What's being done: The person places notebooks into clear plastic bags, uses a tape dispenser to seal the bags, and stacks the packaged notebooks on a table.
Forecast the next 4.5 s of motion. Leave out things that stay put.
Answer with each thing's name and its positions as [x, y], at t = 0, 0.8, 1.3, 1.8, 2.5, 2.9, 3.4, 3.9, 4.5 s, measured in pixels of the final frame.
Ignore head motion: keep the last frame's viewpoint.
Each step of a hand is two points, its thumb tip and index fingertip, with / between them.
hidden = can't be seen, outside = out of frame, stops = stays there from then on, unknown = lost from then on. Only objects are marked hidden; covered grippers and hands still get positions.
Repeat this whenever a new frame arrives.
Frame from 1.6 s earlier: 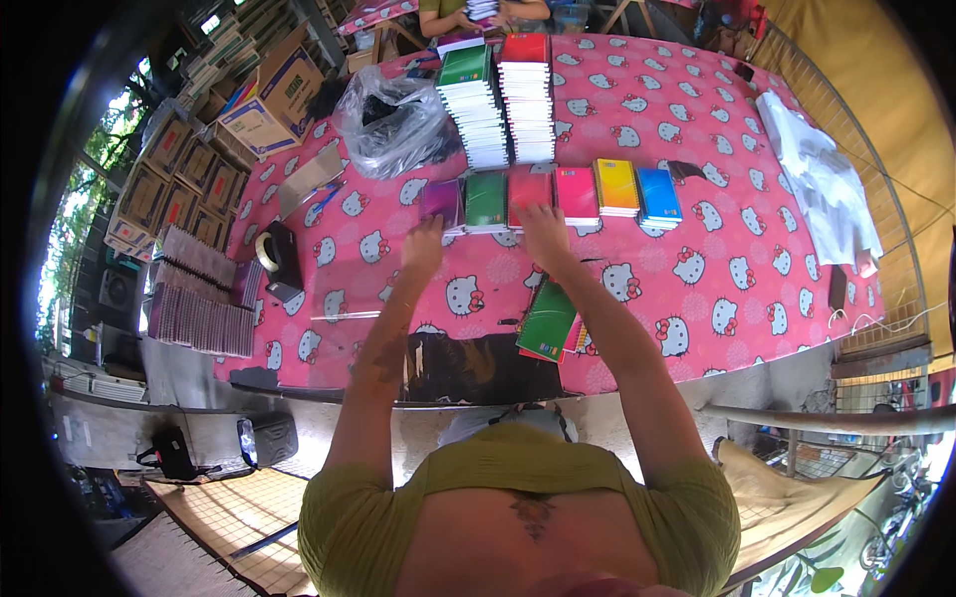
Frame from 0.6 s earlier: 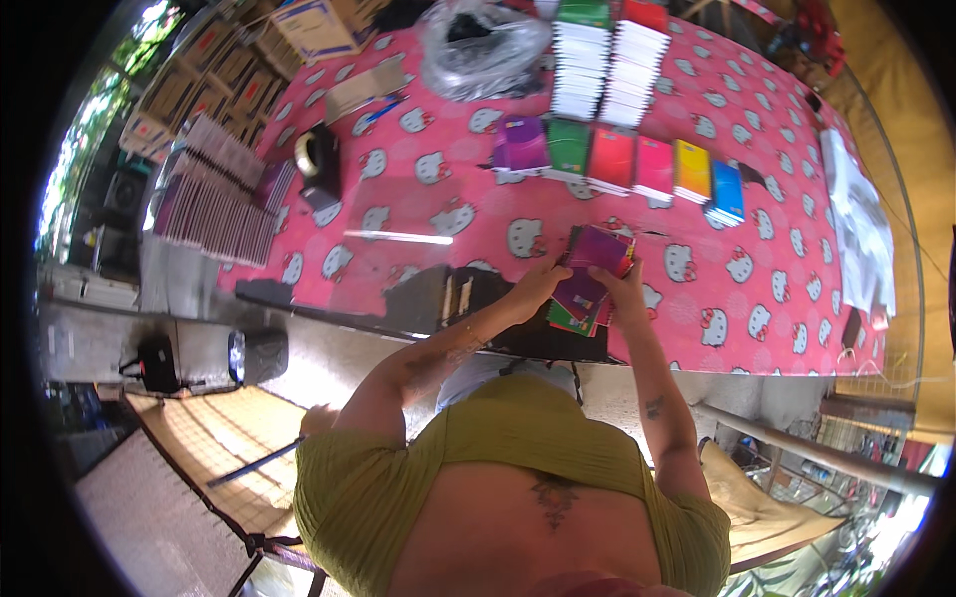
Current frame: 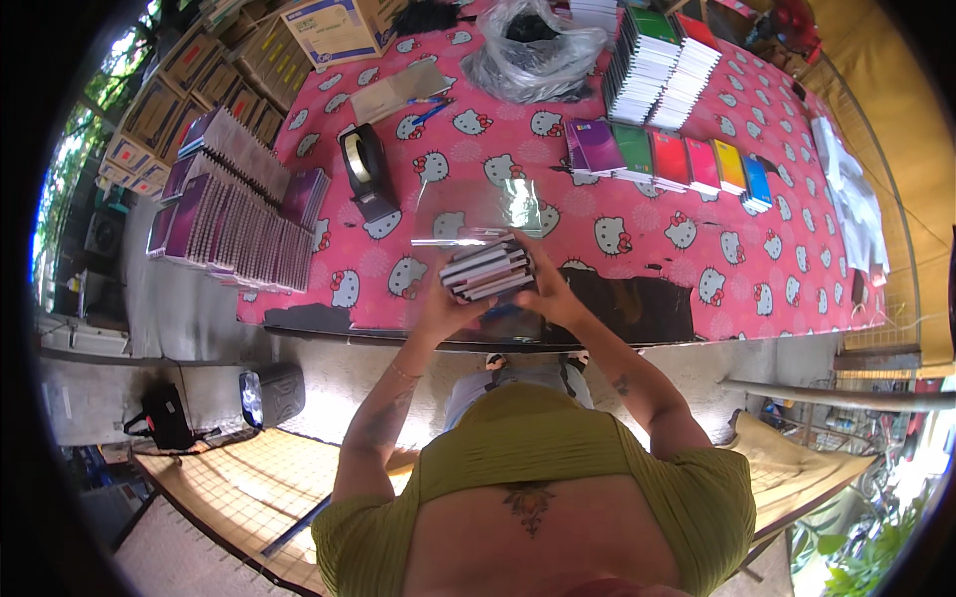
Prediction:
stack of small spiral notebooks: [487, 273] [490, 265] [468, 243] [483, 247] stops
clear plastic wrapping sheet: [475, 212] [475, 212] [481, 229] [481, 237] [478, 254] [477, 232] [485, 227] [485, 233] [480, 246]
left hand: [496, 304]/[474, 248] [505, 290]/[473, 225] [464, 226]/[444, 230] [469, 224]/[447, 249] [441, 304]/[441, 297] [435, 225]/[433, 228] [483, 197]/[478, 194] [480, 205]/[479, 198] [479, 260]/[481, 248]
right hand: [516, 286]/[520, 225] [483, 294]/[497, 235] [524, 285]/[528, 225] [518, 238]/[523, 233] [524, 302]/[516, 295] [464, 295]/[465, 262] [468, 292]/[464, 262] [470, 291]/[465, 261] [488, 278]/[486, 248]

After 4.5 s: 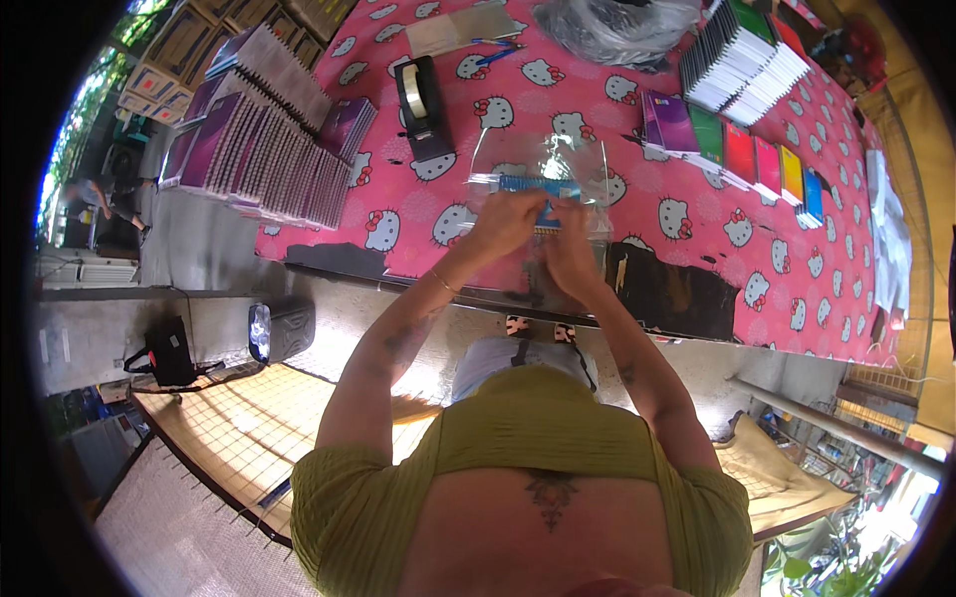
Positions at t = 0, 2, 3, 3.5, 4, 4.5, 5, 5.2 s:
clear plastic wrapping sheet: [541, 203] [537, 202] [535, 199] [553, 204] [550, 203] [553, 199] [552, 197] [554, 189]
left hand: [538, 218]/[541, 206] [422, 164]/[419, 164] [547, 233]/[549, 212] [418, 135]/[411, 129] [431, 156]/[433, 150] [519, 178]/[526, 169] [567, 169]/[557, 123] [541, 176]/[539, 144]
right hand: [545, 239]/[548, 207] [557, 237]/[555, 214] [552, 165]/[555, 170] [587, 202]/[582, 185] [539, 211]/[538, 178] [577, 196]/[591, 157] [568, 210]/[564, 181] [564, 168]/[555, 156]

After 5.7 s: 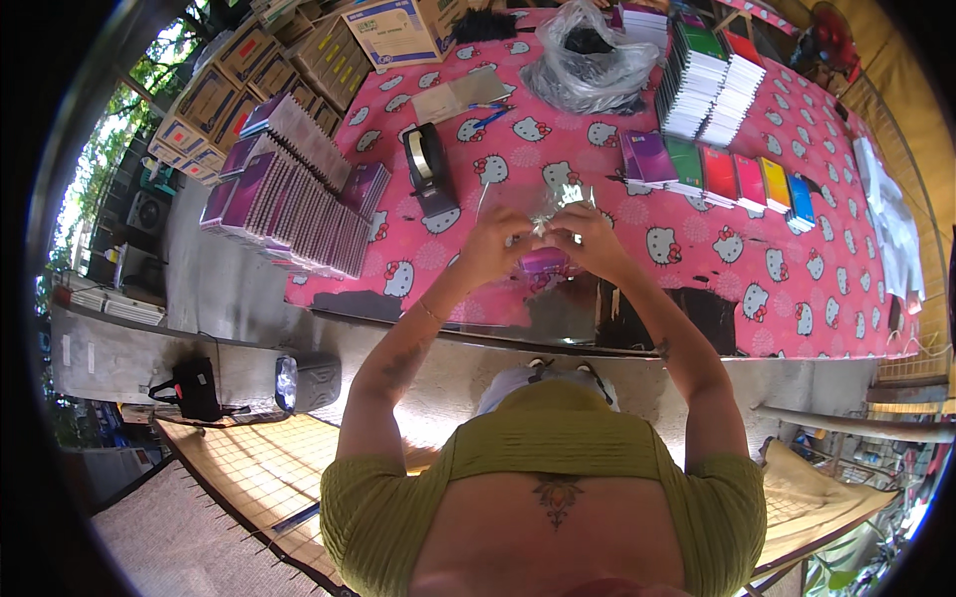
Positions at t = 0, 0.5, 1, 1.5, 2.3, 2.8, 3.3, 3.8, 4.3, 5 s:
left hand: [533, 246]/[532, 226] [502, 198]/[492, 185] [429, 194]/[430, 192] [546, 218]/[539, 207] [567, 246]/[546, 205] [541, 224]/[537, 207] [423, 186]/[424, 182] [507, 221]/[516, 208] [553, 229]/[559, 226] [547, 245]/[552, 214]
right hand: [556, 244]/[547, 219] [554, 226]/[565, 199] [554, 226]/[564, 202] [556, 229]/[567, 201] [558, 264]/[527, 264] [577, 237]/[574, 215] [534, 253]/[539, 226] [530, 249]/[536, 223] [568, 286]/[573, 247] [569, 239]/[563, 213]

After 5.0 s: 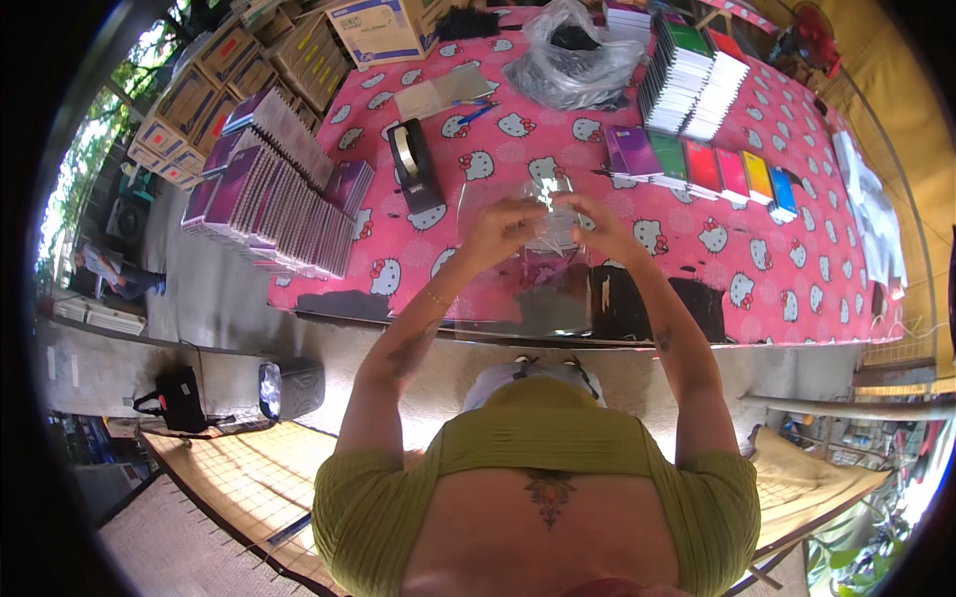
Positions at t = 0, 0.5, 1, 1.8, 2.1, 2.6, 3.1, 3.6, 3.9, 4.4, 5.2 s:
stack of small spiral notebooks: [551, 243] [545, 250] [546, 242] [554, 241] [553, 241] [557, 245] [542, 213] [343, 168] [379, 166] stops
clear plastic wrapping sheet: [551, 236] [547, 241] [545, 234] [553, 235] [551, 235] [555, 239] [542, 210] [342, 169] hidden hidden hidden
left hand: [538, 237]/[542, 207] [554, 227]/[549, 216] [453, 180]/[433, 174] [422, 177]/[419, 180] [401, 199]/[393, 203] [546, 218]/[539, 196] [532, 237]/[506, 195] [341, 179]/[330, 165] [419, 116]/[391, 99] [728, 197]/[736, 181] [657, 179]/[664, 163]
right hand: [560, 231]/[553, 205] [558, 240]/[571, 205] [561, 230]/[567, 205] [562, 231]/[569, 206] [561, 231]/[569, 206] [559, 233]/[567, 201] [542, 222]/[551, 200] [586, 237]/[581, 225] [725, 265]/[736, 252] [786, 219]/[788, 209] [716, 210]/[708, 192]

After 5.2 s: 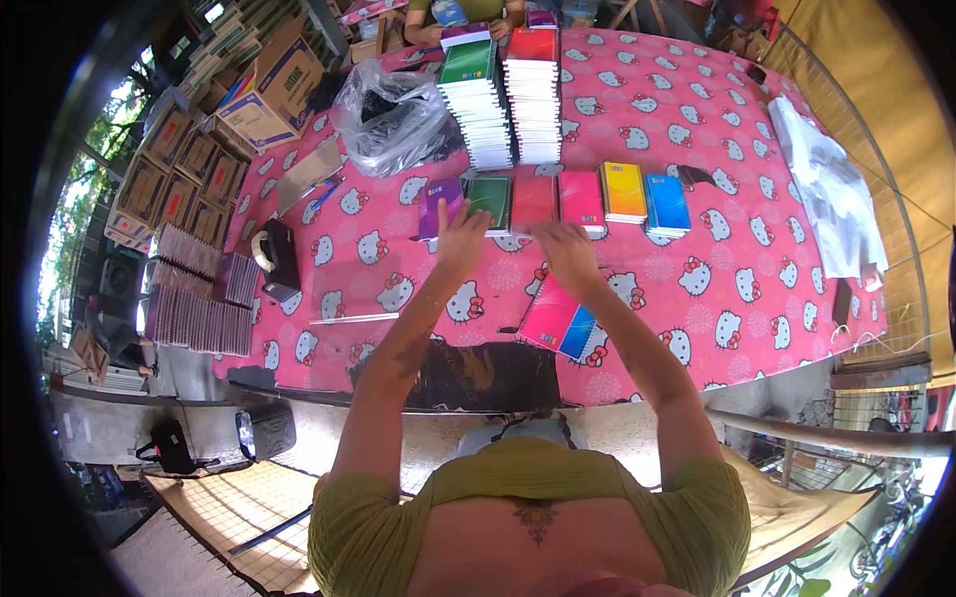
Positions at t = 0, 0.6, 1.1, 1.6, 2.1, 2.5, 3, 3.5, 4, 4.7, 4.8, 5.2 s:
stack of small spiral notebooks: [557, 319] [557, 319] [557, 319] [557, 319] [557, 319] [557, 319] [580, 328] [539, 329] [464, 345] [465, 340] [471, 339] [474, 345]
left hand: [485, 226]/[491, 206] [536, 228]/[533, 197] [530, 240]/[530, 221] [548, 224]/[554, 207] [550, 301]/[550, 277] [441, 209]/[422, 205] [582, 305]/[607, 291] [501, 338]/[502, 301] [485, 361]/[476, 304] [490, 359]/[475, 303] [490, 360]/[475, 304] [492, 368]/[476, 300]
right hand: [554, 250]/[542, 231] [641, 219]/[638, 201] [608, 292]/[617, 264] [604, 310]/[605, 298] [590, 232]/[587, 206] [585, 239]/[585, 214] [616, 309]/[615, 304] [547, 298]/[541, 298] [492, 366]/[521, 295] [463, 356]/[509, 300] [467, 356]/[505, 303] [481, 350]/[503, 307]

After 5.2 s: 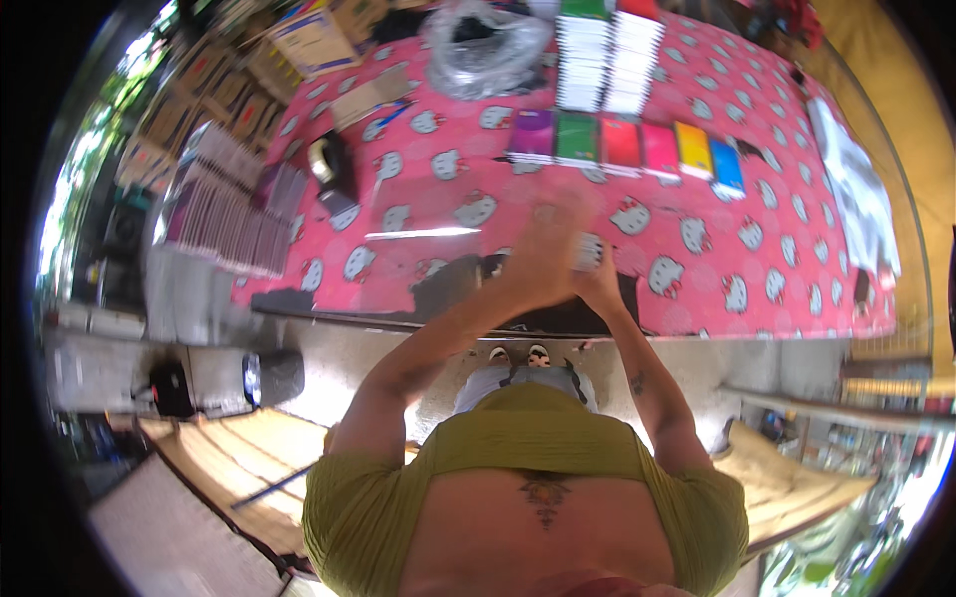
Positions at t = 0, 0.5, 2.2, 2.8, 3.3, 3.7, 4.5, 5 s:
stack of small spiral notebooks: [583, 254] [517, 246] [411, 228] stops
clear plastic wrapping sheet: [424, 206] [424, 206] [440, 220] [434, 216] [431, 228] stops
left hand: [587, 286]/[585, 212] [516, 239]/[491, 220] [437, 183]/[436, 185] [431, 191]/[431, 182] [419, 234]/[427, 225] [424, 241]/[428, 224] [341, 202]/[342, 203] [434, 230]/[417, 237]
right hand: [567, 273]/[588, 235] [537, 260]/[553, 230] [409, 275]/[411, 246] [415, 271]/[408, 243] [418, 267]/[417, 238] [444, 250]/[437, 228] stops

